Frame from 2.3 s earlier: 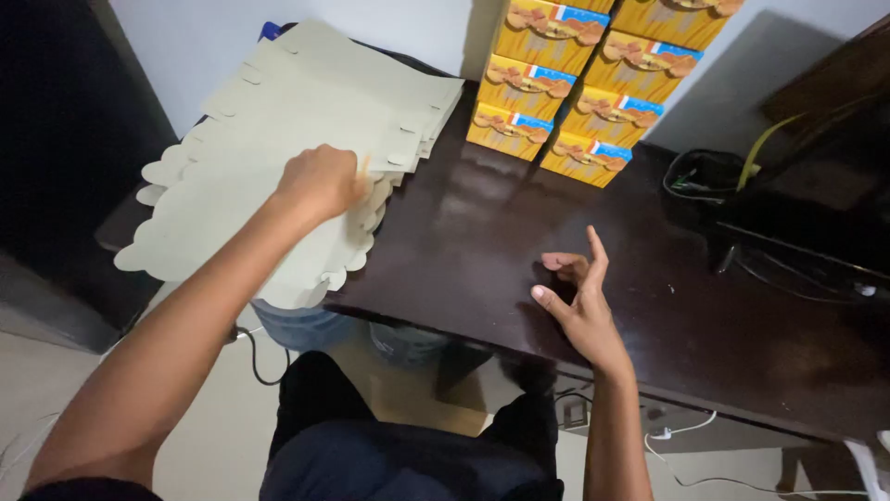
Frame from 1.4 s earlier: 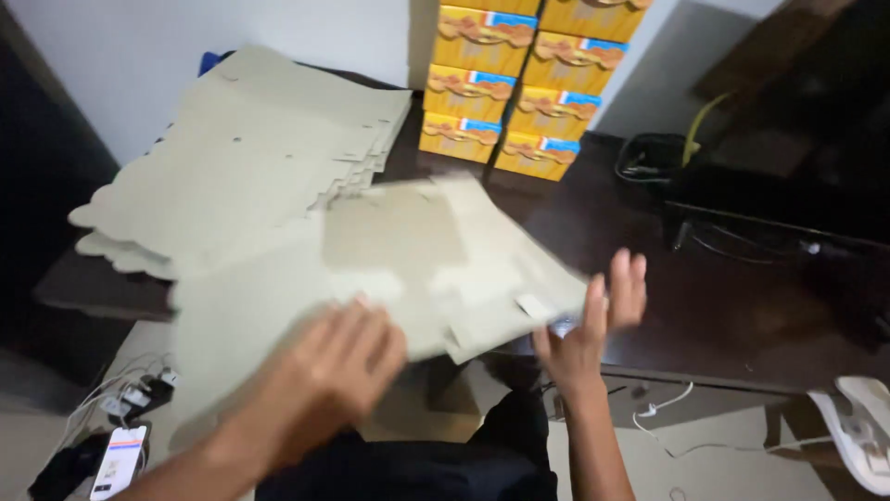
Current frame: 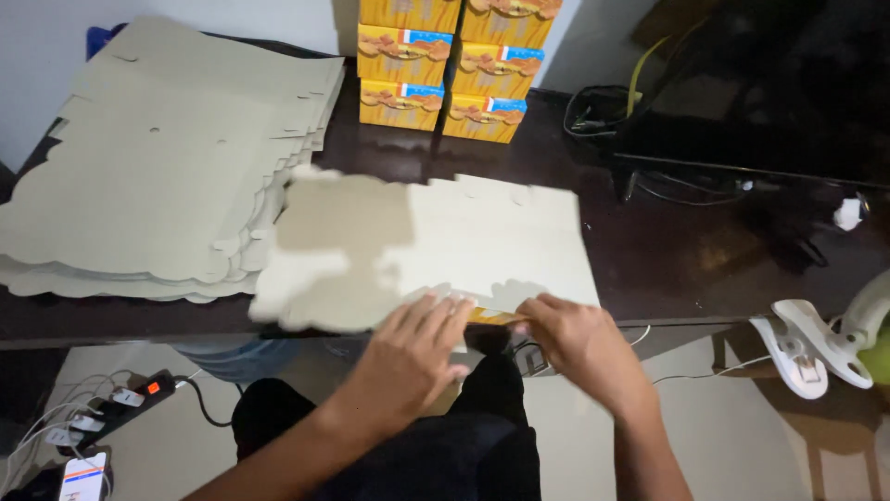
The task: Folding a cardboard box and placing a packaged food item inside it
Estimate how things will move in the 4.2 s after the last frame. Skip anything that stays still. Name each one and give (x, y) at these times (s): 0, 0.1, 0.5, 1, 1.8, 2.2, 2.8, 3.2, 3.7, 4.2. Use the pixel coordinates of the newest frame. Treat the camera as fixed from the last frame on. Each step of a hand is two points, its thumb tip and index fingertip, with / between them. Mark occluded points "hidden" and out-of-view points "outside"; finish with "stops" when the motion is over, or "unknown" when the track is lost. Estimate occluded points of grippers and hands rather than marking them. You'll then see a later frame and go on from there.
foldable printed cardboard food box: (424, 250) (465, 247) (481, 262) (464, 256) (449, 255) (430, 246) (426, 240) (427, 243) (417, 248) (413, 249)
left hand: (465, 374)/(471, 301) (484, 365)/(495, 300) (515, 354)/(541, 322) (481, 341)/(476, 346) (548, 385)/(530, 351) (525, 310)/(556, 231) (531, 294)/(542, 296) (530, 298)/(565, 290) (539, 318)/(558, 286) (546, 296)/(544, 300)
right hand: (519, 321)/(523, 323) (527, 336)/(540, 339) (513, 398)/(526, 361) (582, 358)/(568, 338) (597, 292)/(594, 286) (538, 301)/(538, 283) (531, 346)/(519, 341) (543, 315)/(536, 317) (560, 300)/(573, 289) (545, 294)/(560, 286)

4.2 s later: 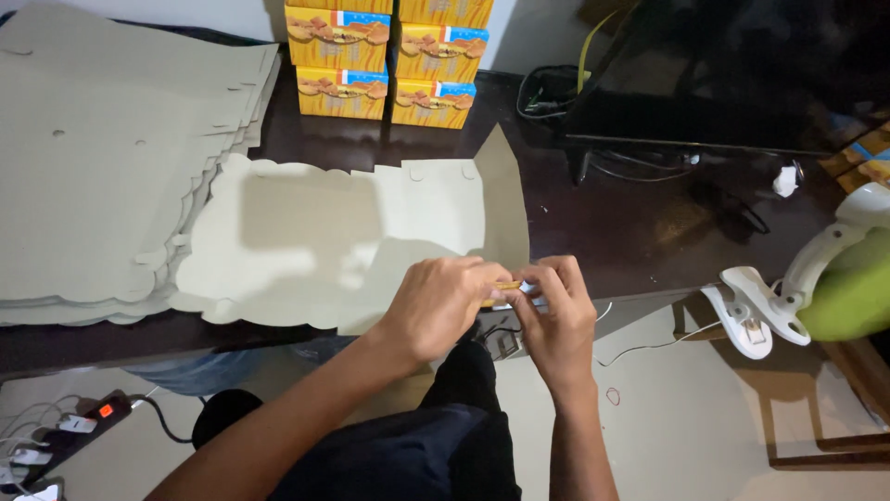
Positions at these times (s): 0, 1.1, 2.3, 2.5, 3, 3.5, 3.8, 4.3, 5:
foldable printed cardboard food box: (362, 248) (366, 243) (410, 200) (415, 199) (431, 197) (442, 204) (455, 213) (455, 227) (449, 236)
left hand: (502, 286)/(500, 290) (392, 319)/(413, 304) (515, 268)/(500, 277) (523, 273)/(505, 283) (489, 299)/(484, 296) (517, 284)/(511, 292) (512, 332)/(498, 328) (491, 323)/(478, 321) (435, 300)/(425, 290)
right hand: (502, 284)/(515, 274) (454, 287)/(450, 281) (480, 307)/(470, 315) (479, 305)/(471, 316) (482, 300)/(487, 313) (494, 307)/(494, 314) (494, 317)/(499, 321) (513, 314)/(521, 308) (518, 297)/(505, 283)

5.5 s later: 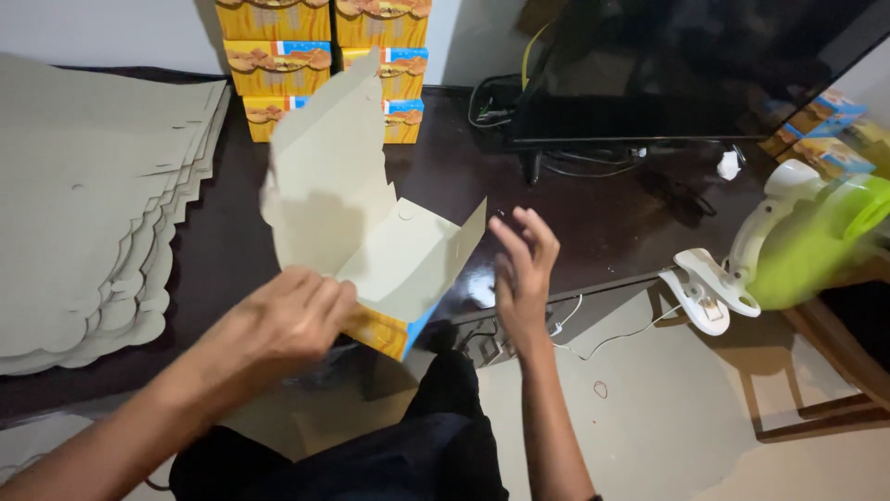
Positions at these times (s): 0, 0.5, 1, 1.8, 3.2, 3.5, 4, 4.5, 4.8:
foldable printed cardboard food box: (375, 237) (355, 231) (330, 228) (329, 249) (366, 232) (372, 228) (377, 225) (366, 220) (365, 224)
left hand: (331, 298)/(337, 303) (313, 275)/(299, 287) (231, 272)/(288, 237) (352, 349)/(337, 354) (397, 301)/(407, 290) (397, 311)/(408, 301) (397, 318)/(420, 302) (398, 316)/(423, 293) (388, 298)/(402, 283)
right hand: (506, 256)/(494, 225) (463, 278)/(487, 193) (437, 307)/(444, 295) (395, 343)/(381, 334) (423, 327)/(452, 276) (428, 324)/(445, 276) (455, 273)/(443, 247) (419, 273)/(416, 231) (454, 313)/(426, 292)

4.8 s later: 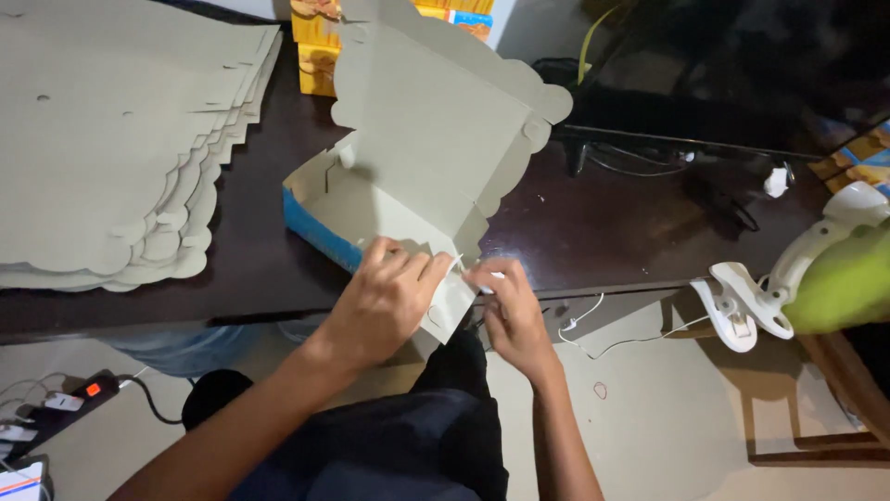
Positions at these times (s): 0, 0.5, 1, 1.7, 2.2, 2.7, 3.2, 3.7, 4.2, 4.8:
left hand: (429, 273)/(444, 260) (425, 281)/(450, 250) (404, 299)/(455, 247) (404, 307)/(459, 255) (408, 311)/(456, 259) (425, 322)/(461, 272) (422, 299)/(422, 277) (392, 264)/(395, 291) (389, 262)/(388, 279) (362, 271)/(385, 263)
right hand: (490, 298)/(467, 273) (443, 314)/(438, 304) (438, 300)/(436, 299) (436, 299)/(439, 303) (433, 309)/(442, 306) (438, 302)/(438, 304) (485, 279)/(512, 270) (496, 255)/(506, 244) (468, 263)/(472, 247) (474, 264)/(474, 256)

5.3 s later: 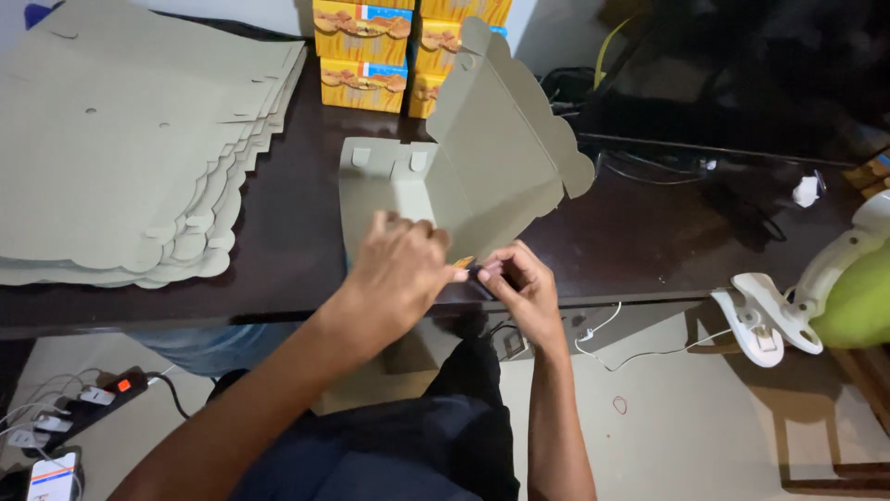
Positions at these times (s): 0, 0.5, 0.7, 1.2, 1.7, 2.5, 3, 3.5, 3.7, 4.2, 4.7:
foldable printed cardboard food box: (442, 188) (433, 185) (432, 186) (427, 190) (426, 191) (426, 199) (430, 201) (438, 214) (462, 222) (450, 218) (456, 215)
left hand: (467, 275)/(441, 254) (452, 250)/(444, 251) (452, 257)/(438, 255) (458, 253)/(442, 258) (452, 259)/(449, 260) (460, 290)/(458, 274) (458, 278)/(455, 271) (454, 278)/(455, 288) (444, 289)/(458, 300) (467, 302)/(449, 295) (461, 286)/(459, 284)
right hand: (477, 274)/(484, 265) (452, 288)/(471, 262) (442, 281)/(449, 264) (449, 285)/(450, 288) (454, 284)/(455, 287) (468, 276)/(467, 282) (478, 288)/(493, 288) (488, 285)/(494, 281) (489, 284)/(497, 279) (486, 283)/(496, 274) (488, 285)/(502, 280)

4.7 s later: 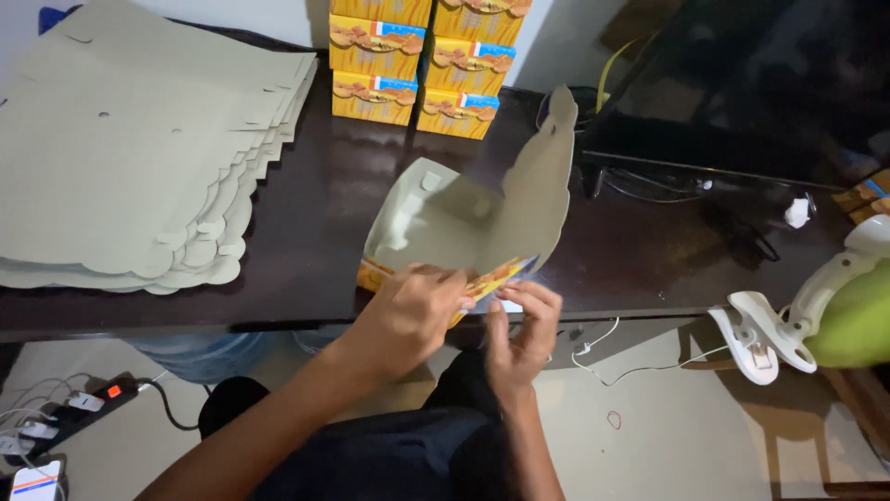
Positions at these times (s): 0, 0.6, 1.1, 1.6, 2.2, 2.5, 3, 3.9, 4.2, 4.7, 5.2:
foldable printed cardboard food box: (466, 230) (485, 240) (452, 219) (450, 230) (445, 236) (460, 250) (454, 209) (384, 235) stops
left hand: (470, 300)/(468, 298) (437, 201)/(448, 174) (389, 177)/(364, 145) (384, 186)/(377, 191) (394, 198)/(396, 161) (407, 229)/(439, 198) (466, 310)/(456, 228) (527, 194)/(519, 184) (516, 211)/(498, 222) (475, 229)/(501, 245) (482, 226)/(511, 256)
right hand: (495, 300)/(509, 295) (549, 250)/(565, 221) (513, 184)/(537, 158) (514, 197)/(542, 161) (542, 201)/(614, 195) (482, 248)/(486, 223) (486, 261)/(482, 265) (513, 253)/(511, 252) (504, 256)/(513, 253) (488, 249)/(497, 255) (489, 246)/(494, 254)

